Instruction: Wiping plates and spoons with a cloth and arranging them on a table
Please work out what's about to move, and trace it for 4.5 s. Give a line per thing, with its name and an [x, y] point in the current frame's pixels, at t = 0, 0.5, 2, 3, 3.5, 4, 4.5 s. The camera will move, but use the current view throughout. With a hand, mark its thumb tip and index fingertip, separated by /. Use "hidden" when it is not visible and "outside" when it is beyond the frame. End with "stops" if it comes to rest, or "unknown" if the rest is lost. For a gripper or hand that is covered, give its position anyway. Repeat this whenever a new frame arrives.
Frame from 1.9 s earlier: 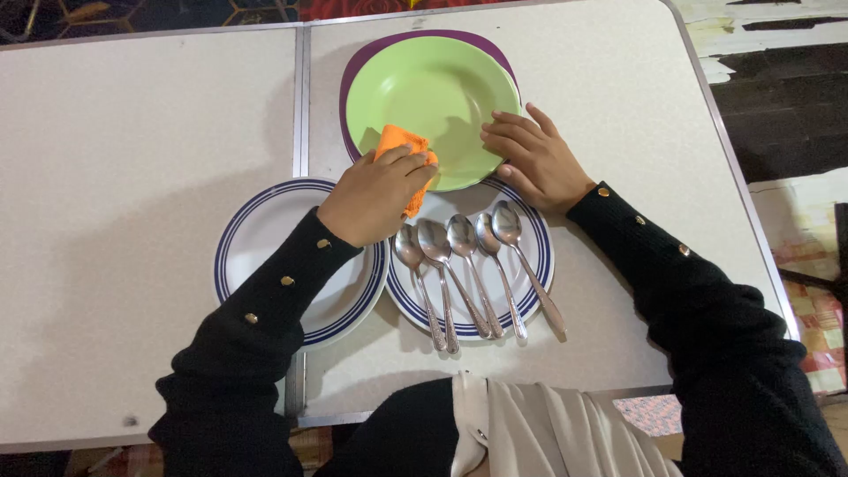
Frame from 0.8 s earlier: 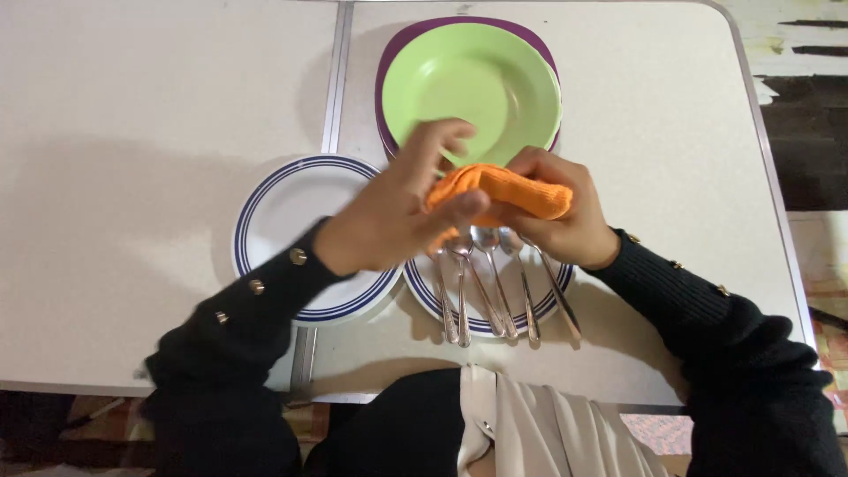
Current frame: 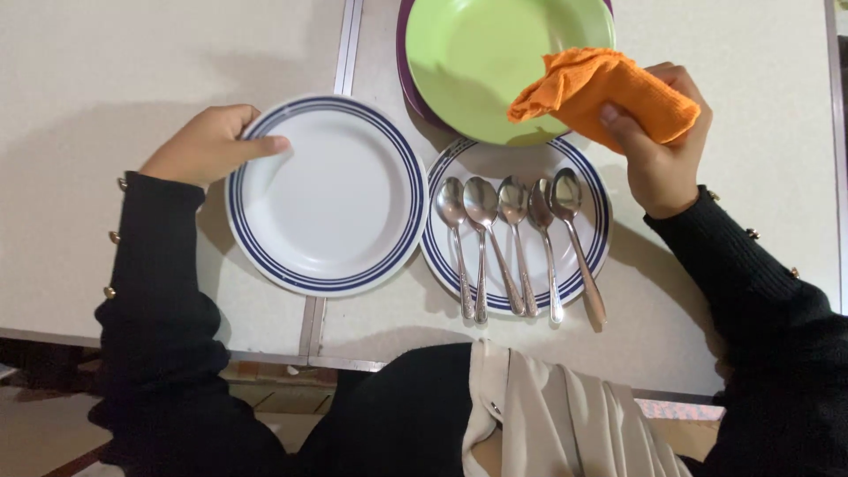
orange cloth: [603, 95] [599, 105] [636, 51] [649, 50] [620, 120] [709, 74] [538, 179]
white plate with blue stripes: [327, 196] [430, 171] [561, 194] [519, 104] [546, 243] [534, 90] [514, 131]
left hand: [288, 144]/[273, 150] [336, 106]/[357, 112] [483, 142]/[484, 175] [374, 39]/[409, 19] [487, 129]/[514, 165] [407, 17]/[421, 31] [414, 74]/outside
right hand: [605, 110]/[632, 93] [603, 119]/[646, 62] [569, 146]/[637, 28] [618, 94]/outside [576, 160]/[591, 77] [644, 86]/[682, 76] [548, 228]/[574, 212]

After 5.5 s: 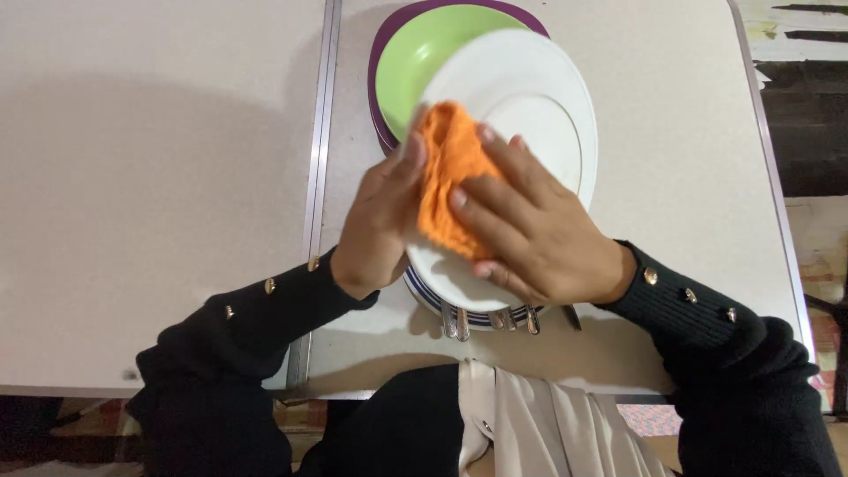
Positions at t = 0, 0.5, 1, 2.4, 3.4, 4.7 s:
orange cloth: [453, 175] [525, 98] [489, 182] [660, 79] [598, 159] [641, 262]
white plate with blue stripes: [504, 166] [432, 100] [549, 204] [525, 156] [463, 102] [479, 66]
left hand: [415, 140]/[471, 146] [327, 136]/[312, 94] [466, 250]/[450, 266] [473, 205]/[522, 204] [446, 177]/[479, 142] [401, 234]/[378, 235]
right hand: [476, 275]/[450, 201] [544, 194]/[542, 118] [501, 281]/[498, 205] [662, 98]/[661, 70] [588, 160]/[548, 117] [609, 256]/[606, 238]

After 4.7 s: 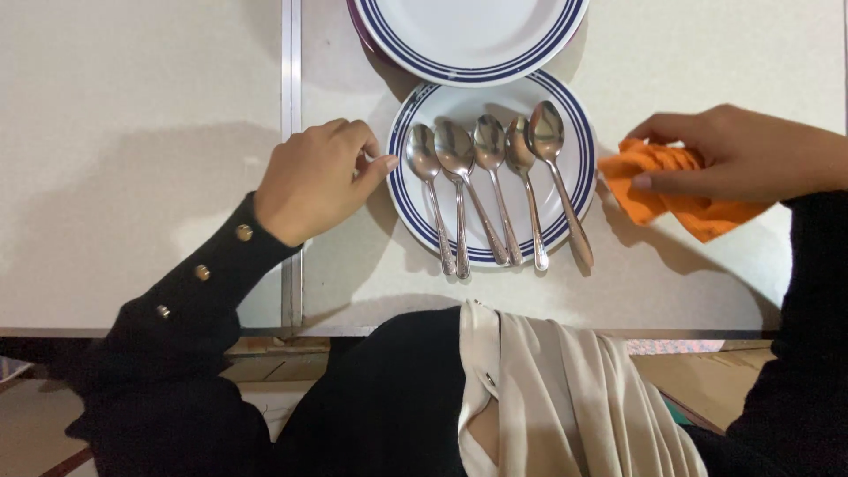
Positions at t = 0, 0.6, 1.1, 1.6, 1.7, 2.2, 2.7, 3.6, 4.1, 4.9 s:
orange cloth: [676, 188] [631, 176] [624, 172] [624, 171] [649, 156] [637, 77] [643, 92] [606, 190] [616, 162] hidden
white plate with blue stripes: [469, 13] [469, 13] [469, 13] [469, 13] [469, 13] outside outside [238, 143] [237, 161] [247, 169]
white plate with blue stripes: [492, 167] [495, 167] [492, 163] [490, 165] [493, 165] [446, 167] stops
left hand: [395, 161]/[369, 164] [402, 159]/[395, 136] [397, 158]/[394, 134] [395, 162]/[390, 137] [396, 155]/[393, 136] outside outside [142, 126]/[151, 108] [135, 136]/[131, 134] unknown
right hand: [638, 181]/[636, 160] [596, 143]/[592, 124] [600, 150]/[600, 115] [596, 138]/[594, 114] [609, 114]/[607, 88] [599, 10]/[589, 56] [596, 36]/[588, 51] [563, 141]/[556, 160] [585, 103]/[581, 111] [514, 76]/[493, 21]

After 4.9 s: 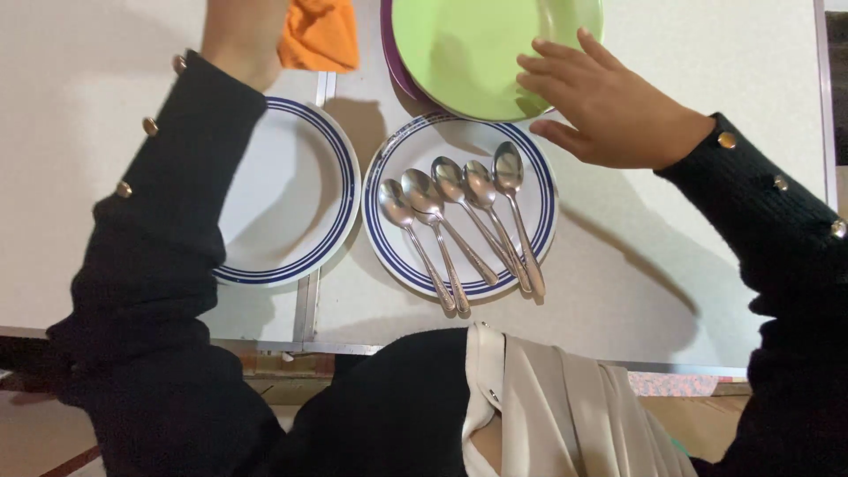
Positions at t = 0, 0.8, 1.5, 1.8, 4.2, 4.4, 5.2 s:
orange cloth: hidden [338, 62] [355, 64] [352, 67] hidden [347, 36] [152, 221]
green plate: [497, 34] [585, 61] [724, 223] [676, 227] [657, 237] stops
purple square plate: [395, 60] [395, 60] [395, 60] [395, 60] hidden outside outside
white floral bowl: hidden [491, 52] [491, 52] [491, 52] [498, 37] [506, 18] [642, 32]
white floral bowl: hidden hidden hidden hidden [486, 71] [495, 6] [495, 6]
right hand: [533, 129]/[516, 80] [633, 103]/[595, 95] [669, 273]/[651, 251] [616, 296]/[608, 257] [579, 43]/[583, 32] [568, 14]/[586, 9] unknown

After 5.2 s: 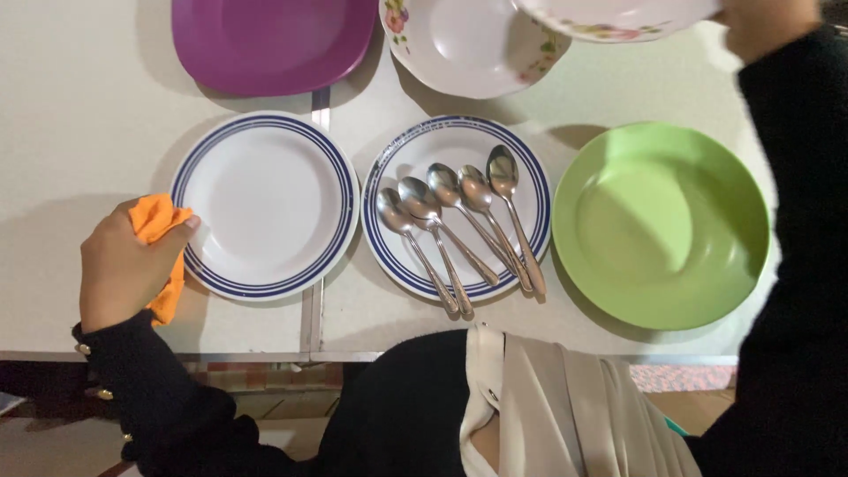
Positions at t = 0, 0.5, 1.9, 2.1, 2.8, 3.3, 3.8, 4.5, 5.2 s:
orange cloth: [162, 245] [169, 243] [227, 222] [237, 210] [251, 205] [257, 203] [324, 241] [299, 180] [389, 169]
white floral bowl: [622, 38] [701, 41] [688, 35] stops
left hand: [187, 220]/[166, 213] [196, 218]/[168, 230] [266, 196]/[229, 182] [276, 190]/[242, 180] [285, 186]/[256, 175] [291, 187]/[263, 178] [355, 231]/[341, 246] [416, 192]/[408, 182] [421, 156]/[416, 157]

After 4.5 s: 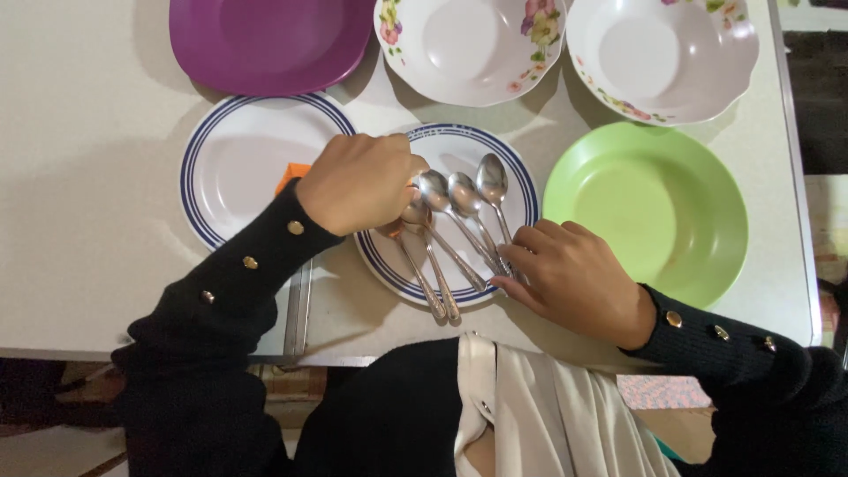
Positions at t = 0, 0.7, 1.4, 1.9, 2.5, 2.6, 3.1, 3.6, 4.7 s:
orange cloth: [294, 178] [383, 170] [413, 115] [468, 103] [407, 10] [401, 38] [340, 146] [454, 169] [408, 139]
metal spoon: [460, 223] [456, 211] [514, 163] [691, 203] [673, 248] [675, 245] [653, 244] [648, 216] [605, 219]
large metal spoon: [502, 217] [502, 217] [502, 217] [502, 217] [502, 217] [502, 217] [502, 217] [502, 217] [498, 178]
left hand: [409, 194]/[401, 184] [415, 158]/[410, 160] [446, 74]/[436, 92] [514, 81]/[512, 10] outside outside [382, 140]/[392, 140] [487, 160]/[469, 156] [480, 108]/[470, 113]
right hand: [501, 274]/[509, 254] [498, 277]/[510, 257] [547, 234]/[522, 183] [706, 239]/[685, 225] [659, 283]/[657, 270] [657, 280]/[655, 270] [643, 264]/[654, 251] [519, 232]/[522, 221] [577, 249]/[587, 227]

